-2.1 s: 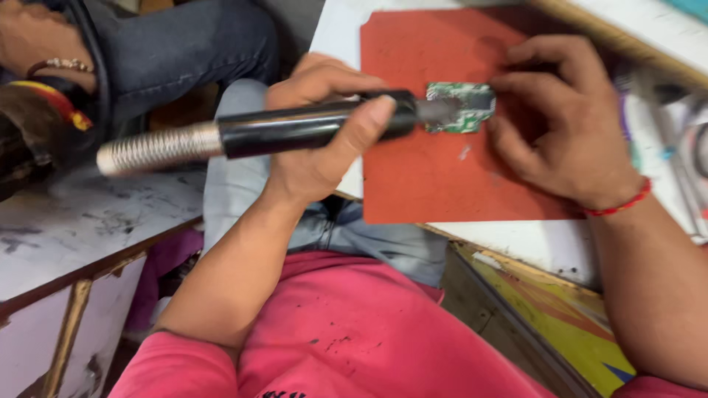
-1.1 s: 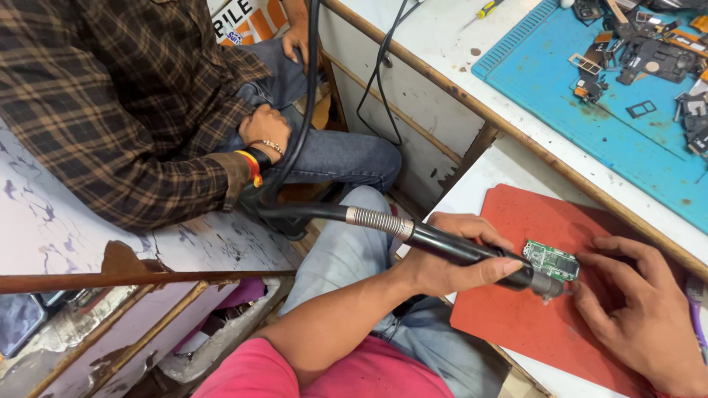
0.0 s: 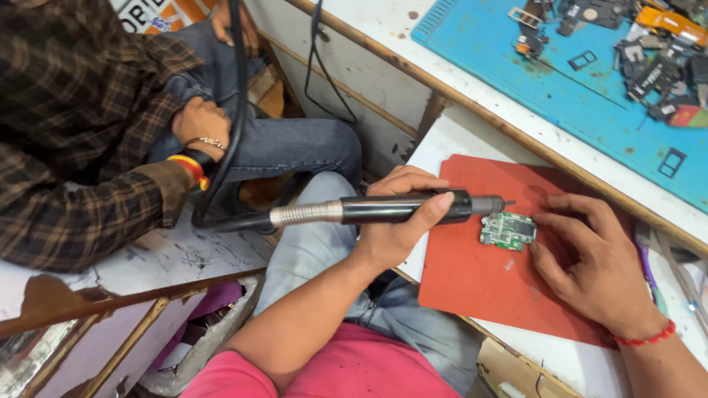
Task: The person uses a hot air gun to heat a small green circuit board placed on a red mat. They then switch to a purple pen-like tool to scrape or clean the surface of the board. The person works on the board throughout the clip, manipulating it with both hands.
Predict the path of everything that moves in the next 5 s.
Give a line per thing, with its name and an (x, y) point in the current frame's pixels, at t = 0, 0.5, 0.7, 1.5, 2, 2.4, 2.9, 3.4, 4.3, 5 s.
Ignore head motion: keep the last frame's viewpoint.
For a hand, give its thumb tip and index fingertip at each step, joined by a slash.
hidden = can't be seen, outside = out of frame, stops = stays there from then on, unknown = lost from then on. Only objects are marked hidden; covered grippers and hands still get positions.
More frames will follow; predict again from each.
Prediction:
black hot air gun: (382, 209) (376, 208) (381, 208) (385, 220) (386, 230) (379, 214) (374, 208) (375, 213) stops
small green circuit board: (508, 231) (499, 224) (499, 225) (496, 221) (493, 226) (495, 225) (493, 224) (493, 225) (495, 224) (490, 232)
left hand: (444, 202)/(442, 190) (444, 209)/(440, 198) (451, 217)/(445, 199) (455, 224)/(447, 206) (455, 236)/(448, 220) (452, 223)/(443, 208) (445, 209)/(438, 192) (448, 212)/(438, 199) (452, 218)/(440, 201) (450, 220)/(439, 202)
right hand: (535, 249)/(539, 218) (526, 239)/(529, 210) (527, 242)/(529, 214) (526, 244)/(526, 212) (522, 244)/(525, 210) (521, 243)/(523, 210) (523, 239)/(522, 208) (522, 241)/(522, 209) (523, 242)/(524, 211) (515, 251)/(518, 219)

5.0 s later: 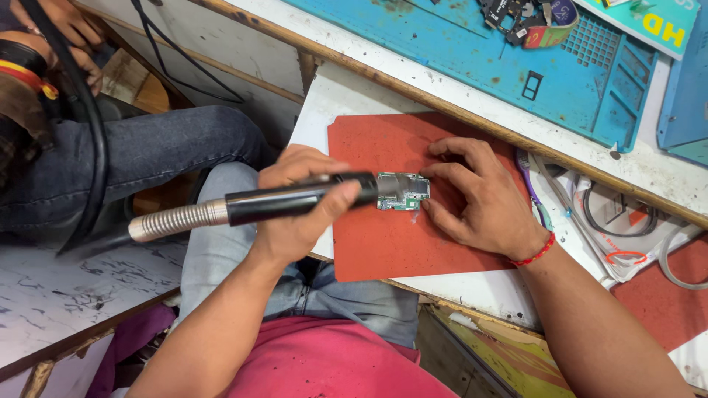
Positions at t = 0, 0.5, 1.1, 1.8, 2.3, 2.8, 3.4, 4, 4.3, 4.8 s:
black hot air gun: (277, 202) (278, 208) (267, 193) (276, 196) (278, 202) (283, 210) (270, 204) (280, 219) (271, 212) (260, 208)
small green circuit board: (404, 191) (403, 183) (410, 178) (407, 187) (405, 186) (403, 184) (402, 189) stops
left hand: (356, 192)/(343, 174) (358, 199)/(347, 180) (350, 187)/(342, 172) (353, 188)/(338, 171) (357, 192)/(345, 173) (358, 202)/(348, 183) (343, 187)/(335, 171) (353, 202)/(341, 185) (349, 199)/(336, 182) (338, 190)/(329, 176)
right hand: (429, 206)/(427, 174) (431, 199)/(428, 168) (436, 192)/(436, 161) (433, 199)/(430, 165) (432, 198)/(430, 167) (433, 196)/(431, 168) (432, 199)/(429, 173) (427, 199)/(423, 170) stops

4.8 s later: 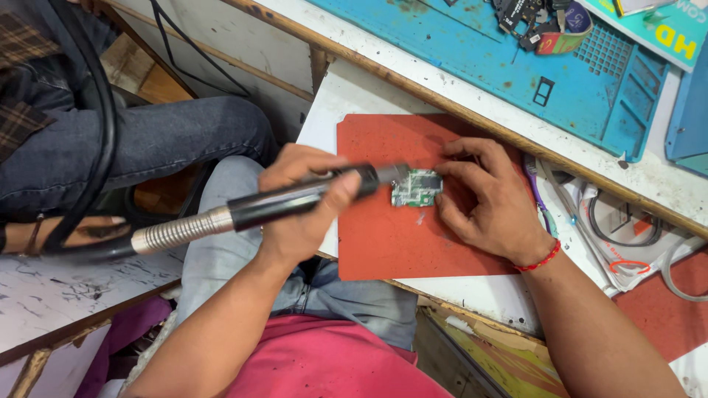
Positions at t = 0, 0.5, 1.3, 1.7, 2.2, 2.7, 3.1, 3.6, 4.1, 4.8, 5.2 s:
black hot air gun: (279, 202) (283, 199) (291, 205) (284, 199) (295, 205) (293, 208) (284, 200) (289, 206) (296, 210) (300, 203) (295, 205)
small green circuit board: (416, 188) (419, 186) (412, 180) (419, 187) (416, 187) (411, 182) (414, 184) (414, 183) (418, 183) (432, 176) (420, 175)
left hand: (358, 187)/(349, 173) (367, 193)/(357, 173) (366, 194)/(354, 174) (366, 190)/(352, 172) (375, 197)/(362, 174) (370, 200)/(359, 175) (363, 189)/(352, 173) (365, 196)/(355, 181) (365, 194)/(351, 179) (376, 196)/(361, 173) (368, 192)/(355, 170)

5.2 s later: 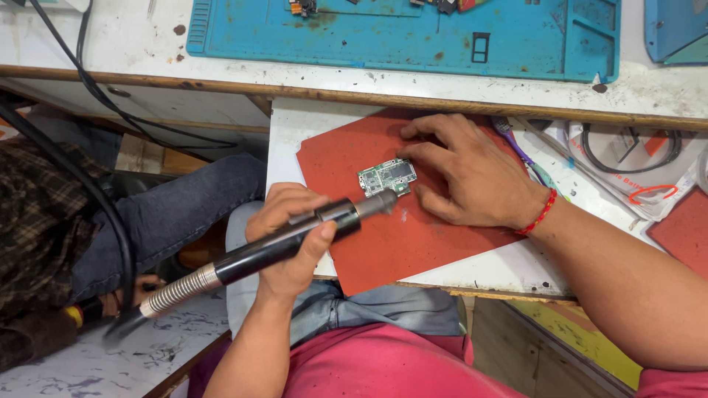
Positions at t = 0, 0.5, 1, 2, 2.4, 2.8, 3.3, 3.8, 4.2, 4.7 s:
black hot air gun: (268, 250) (263, 248) (267, 244) (261, 248) (269, 253) (285, 266) (280, 266) (267, 230) (264, 178) (269, 221)
small green circuit board: (387, 177) (388, 185) (397, 195) (390, 187) (397, 187) (393, 191) (394, 191) (399, 184) (419, 192) (408, 182)
left hand: (329, 216)/(316, 198) (326, 221)/(320, 203) (321, 212)/(317, 197) (322, 219)/(319, 210) (329, 221)/(326, 208) (342, 227)/(330, 215) (339, 232)/(326, 214) (329, 210)/(333, 188) (355, 166)/(360, 156) (324, 201)/(326, 187)
right hand: (423, 191)/(406, 153) (423, 195)/(409, 165) (424, 198)/(412, 169) (422, 193)/(406, 164) (427, 191)/(414, 166) (426, 198)/(409, 169) (424, 194)/(410, 168) (429, 192)/(422, 164) (447, 198)/(447, 167) (438, 198)/(432, 162)

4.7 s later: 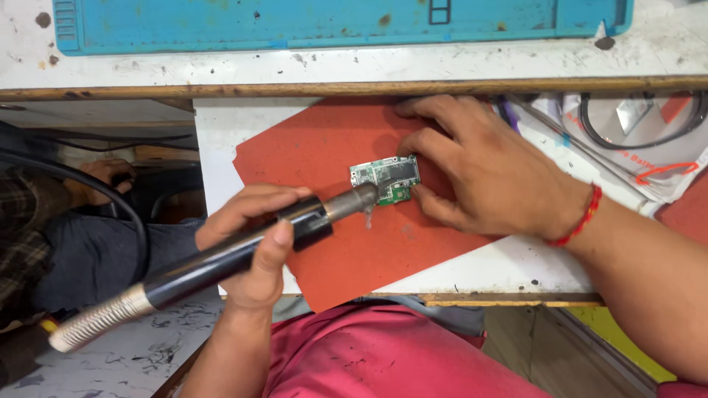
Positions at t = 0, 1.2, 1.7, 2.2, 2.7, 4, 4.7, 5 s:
black hot air gun: (212, 263) (227, 267) (232, 265) (248, 296) (249, 292) (247, 281) (242, 286) (239, 279)
left hand: (278, 226)/(283, 201) (299, 229)/(288, 198) (315, 239)/(298, 210) (324, 269)/(303, 229) (324, 253)/(304, 220) (322, 239)/(296, 204) (314, 245)/(294, 214) (317, 244)/(296, 217)
right hand: (423, 193)/(411, 152) (419, 189)/(395, 151) (416, 192)/(395, 154) (414, 192)/(395, 154) (419, 193)/(398, 157) (417, 189)/(398, 156) (417, 181)/(397, 149) (418, 180)/(401, 150)

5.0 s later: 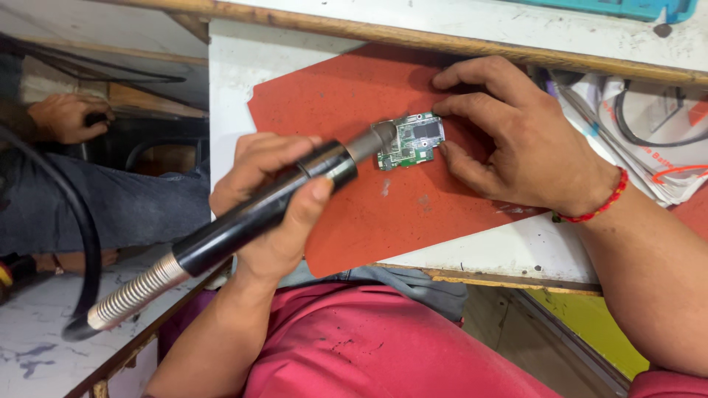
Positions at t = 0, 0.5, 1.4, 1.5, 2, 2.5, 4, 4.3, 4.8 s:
black hot air gun: (240, 221) (254, 233) (246, 228) (237, 229) (232, 221) (249, 237) (232, 220) (247, 232) (246, 229)
left hand: (337, 194)/(315, 161) (344, 203)/(323, 164) (343, 194)/(322, 160) (333, 185)/(315, 152) (339, 192)/(315, 157) (347, 209)/(326, 166) (337, 193)/(313, 162) (347, 201)/(325, 162) (347, 195)/(322, 158)

